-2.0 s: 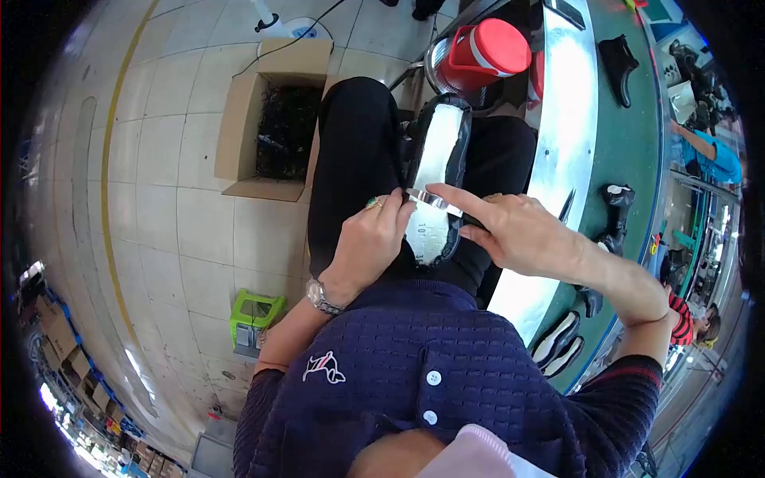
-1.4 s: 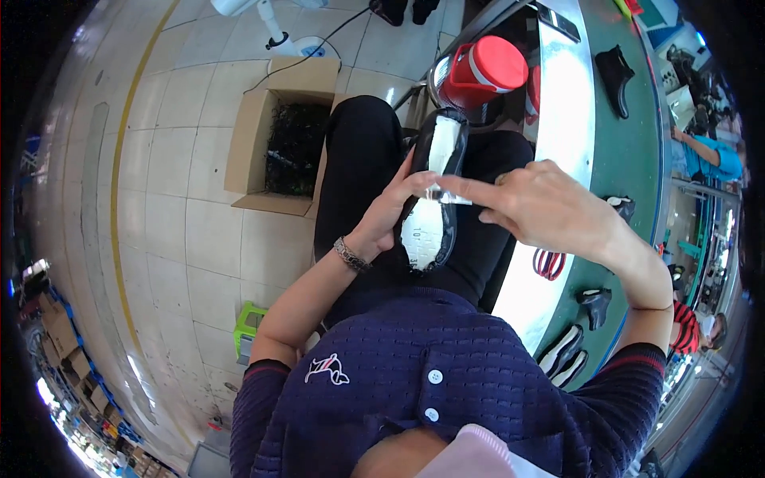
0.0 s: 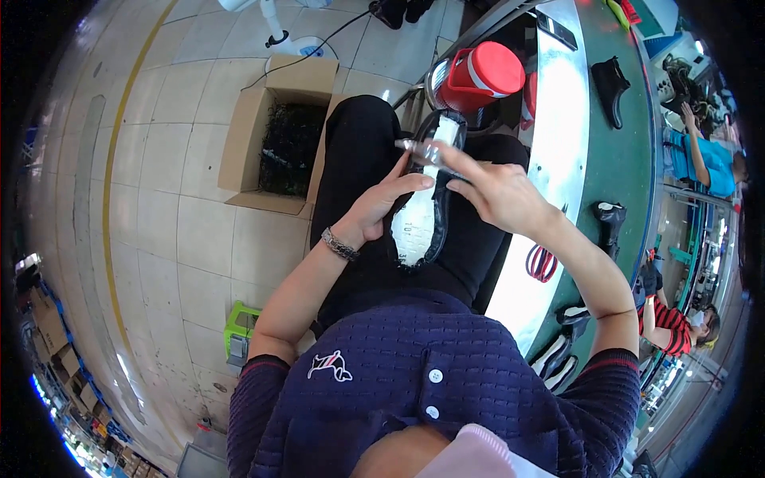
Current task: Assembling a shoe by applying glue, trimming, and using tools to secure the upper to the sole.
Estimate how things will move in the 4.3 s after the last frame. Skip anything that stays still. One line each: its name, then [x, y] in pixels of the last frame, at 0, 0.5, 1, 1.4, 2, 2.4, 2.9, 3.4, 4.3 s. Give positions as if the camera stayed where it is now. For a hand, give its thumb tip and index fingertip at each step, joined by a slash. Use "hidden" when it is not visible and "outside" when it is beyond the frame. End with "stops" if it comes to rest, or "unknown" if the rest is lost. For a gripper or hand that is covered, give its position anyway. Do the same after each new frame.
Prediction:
lasting pliers with green handles: [436, 160] [443, 184] [432, 233] [425, 226] [414, 203] [431, 172] [407, 210] [422, 205] [420, 213]
left hand: [428, 181]/[417, 151] [408, 185]/[410, 159] [380, 189]/[427, 199] [405, 208]/[411, 189] [414, 225]/[421, 193] [417, 223]/[428, 197] [412, 236]/[418, 202] [392, 216]/[399, 188] [393, 233]/[398, 196]
right hand: [456, 185]/[438, 134] [470, 210]/[444, 166] [467, 232]/[415, 224] [476, 220]/[413, 198] [451, 213]/[408, 177] [442, 200]/[428, 145] [461, 225]/[407, 191] [446, 234]/[422, 185] [445, 241]/[417, 194]

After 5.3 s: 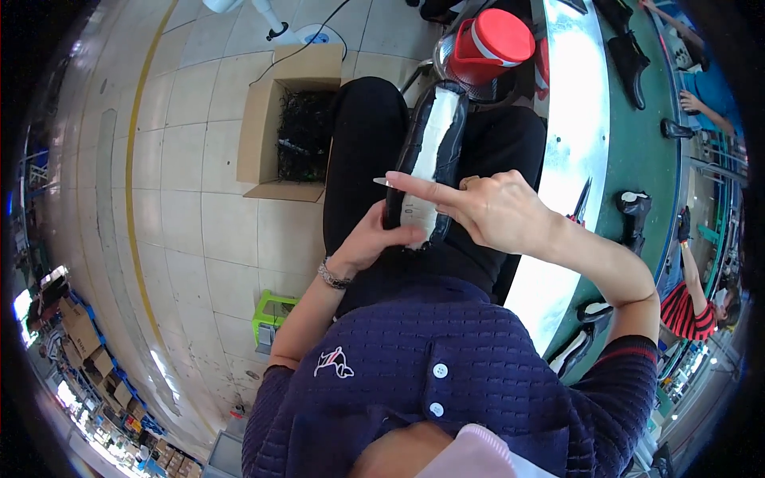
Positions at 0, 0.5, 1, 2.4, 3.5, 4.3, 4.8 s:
black ankle boot with white insole: [427, 165] [427, 166] [428, 162] [450, 193] [453, 190] [561, 213] [554, 187]
lasting pliers with green handles: [406, 188] [415, 93] [451, 111] [487, 242] [539, 207] [576, 187] [576, 187]
left hand: [423, 239]/[423, 204] [429, 197]/[418, 152] [431, 202]/[420, 151] [452, 182]/[445, 159] [423, 141]/[443, 153] [540, 158]/[524, 108] [532, 168]/[527, 110]
right hand: [456, 201]/[398, 170] [457, 129]/[415, 84] [478, 148]/[456, 100] [468, 242]/[464, 268] [527, 212]/[533, 217] [540, 269]/[547, 240] [512, 271]/[537, 216]

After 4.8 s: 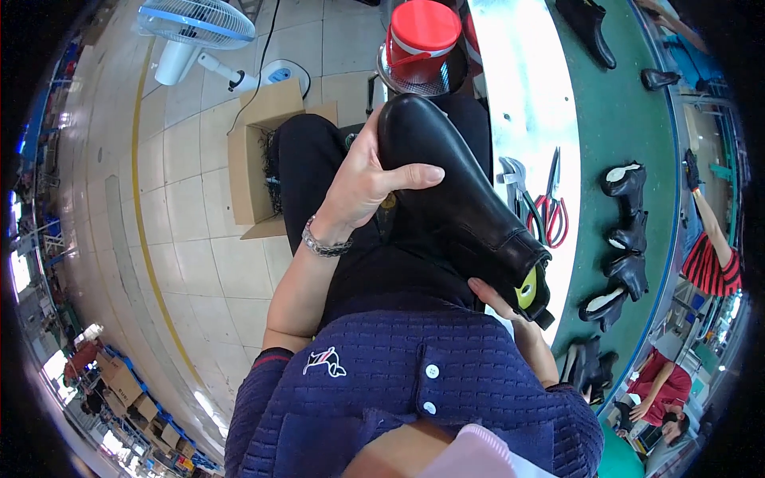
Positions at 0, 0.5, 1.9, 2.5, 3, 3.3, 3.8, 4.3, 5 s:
black ankle boot with white insole: [466, 197] [476, 192] [622, 147] stops
black ankle boot with white insole: [586, 30] [586, 30] [586, 30] [586, 30] [586, 30] [586, 30] [586, 30] [586, 30] [591, 46]
left hand: [443, 180]/[432, 112] [441, 118]/[435, 107] [518, 173]/[522, 152] [511, 154]/[507, 123] [509, 159]/[506, 124] [512, 154]/[509, 115] [513, 148]/[508, 104] [510, 146]/[507, 122] [484, 177]/[491, 150]
right hand: [467, 285]/[493, 218] [487, 260]/[510, 212] [499, 149]/[495, 99] unknown

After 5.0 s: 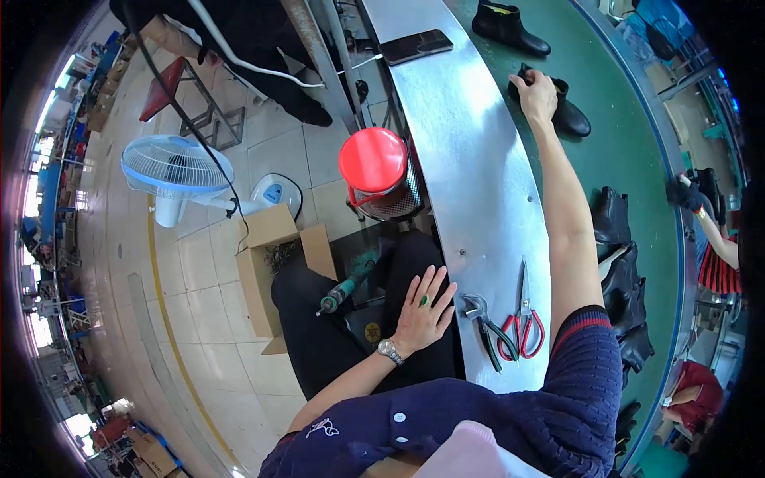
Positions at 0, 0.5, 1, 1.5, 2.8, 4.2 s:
black ankle boot with white insole: [556, 108] [533, 220] [380, 364] [304, 363] [326, 359] [339, 349]
lasting pliers with green handles: [484, 326] [484, 326] [484, 326] [488, 309] [336, 337] [288, 310]
thin black tie strap: hidden hidden [365, 403] [289, 366] [295, 339] [295, 339]
left hand: [453, 308]/[456, 283] [449, 311]/[433, 254] [389, 387]/[368, 300] [296, 372]/[302, 349] [305, 313]/[305, 298] [299, 310]/[288, 297]
right hand: [516, 76]/[531, 73] [576, 172]/[576, 186] [431, 292]/[423, 268] [491, 320]/[505, 299] [350, 352]/[347, 308] [324, 327]/[283, 289]

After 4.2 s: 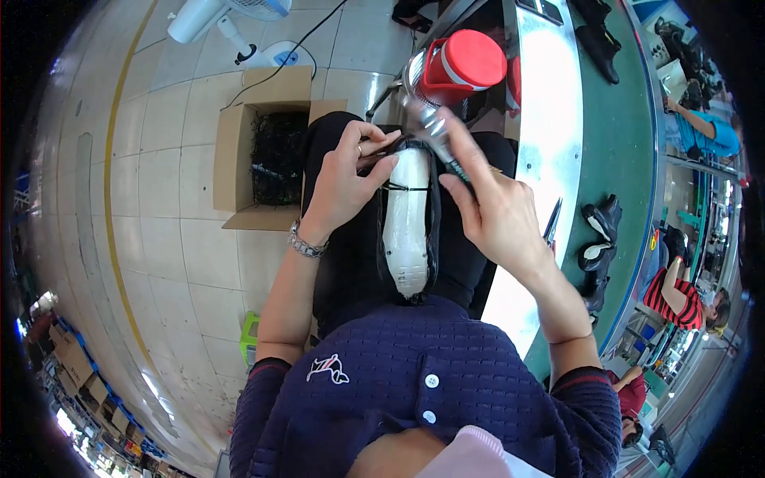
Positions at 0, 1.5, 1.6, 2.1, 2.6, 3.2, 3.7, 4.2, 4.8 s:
black ankle boot with white insole: [409, 221] [384, 216] [391, 216] [401, 212] [399, 210] [385, 209] [420, 201] [450, 130] [441, 151]
lasting pliers with green handles: [440, 143] [531, 180] [531, 180] [531, 180] [531, 180] [531, 180] [531, 180] [544, 193] [512, 179]
red-handled scissors: [551, 229] [538, 248] [538, 250] [471, 264] [454, 269] [530, 245] [560, 207] stops
thin black tie strap: [408, 188] [408, 188] [408, 188] [407, 182] [416, 183] [258, 125] hidden hidden hidden
left hand: [393, 158]/[382, 139] [408, 141]/[412, 114] [384, 145]/[396, 107] [402, 182]/[400, 175] [393, 186]/[392, 185] [265, 148]/[254, 132] [457, 199]/[464, 166] [487, 117]/[472, 110] [463, 187]/[486, 119]
right hand: [447, 183]/[447, 118] [525, 264]/[537, 262] [526, 266]/[529, 261] [508, 293]/[456, 295] [451, 272]/[445, 300] [518, 250]/[524, 252] [523, 184]/[541, 181] [538, 192]/[533, 183] [508, 196]/[509, 157]

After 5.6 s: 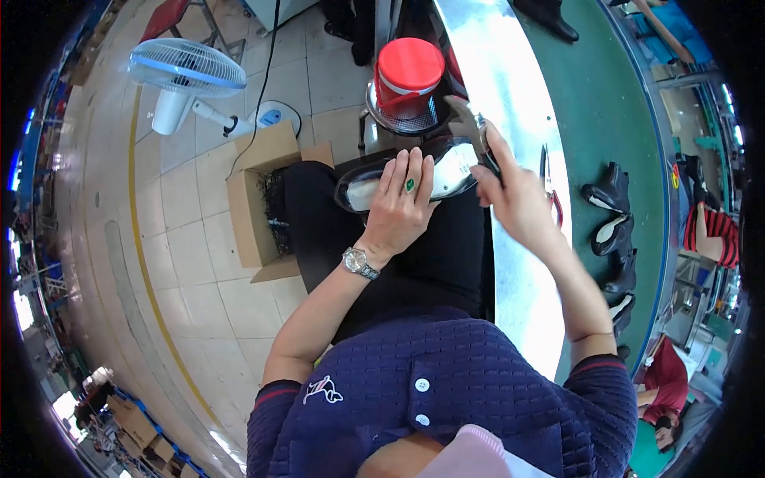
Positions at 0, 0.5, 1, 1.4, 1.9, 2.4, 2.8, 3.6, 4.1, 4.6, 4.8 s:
black ankle boot with white insole: [409, 177] [407, 174] [409, 173] [414, 172] [420, 165] [418, 164] [416, 161] [400, 179] [365, 222] [393, 221] [388, 226]
lasting pliers with green handles: [480, 141] [472, 143] [468, 152] [458, 145] [443, 155] [427, 142] [404, 147] [416, 126] [391, 232] [363, 250] [375, 255]
left hand: [429, 200]/[429, 159] [428, 196]/[426, 156] [432, 195]/[427, 156] [430, 191]/[425, 159] [397, 180]/[391, 148] [396, 190]/[392, 159] [401, 193]/[391, 160] [376, 209]/[346, 146] [324, 245]/[315, 233] [349, 260]/[335, 235] [330, 240]/[342, 209]
right hand: [477, 185]/[474, 141] [473, 169]/[474, 126] [476, 171]/[471, 113] [464, 179]/[451, 122] [461, 185]/[440, 130] [440, 187]/[419, 130] [432, 188]/[410, 132] [428, 161]/[408, 101] [404, 256]/[387, 210] [397, 268]/[353, 236] [406, 271]/[361, 240]

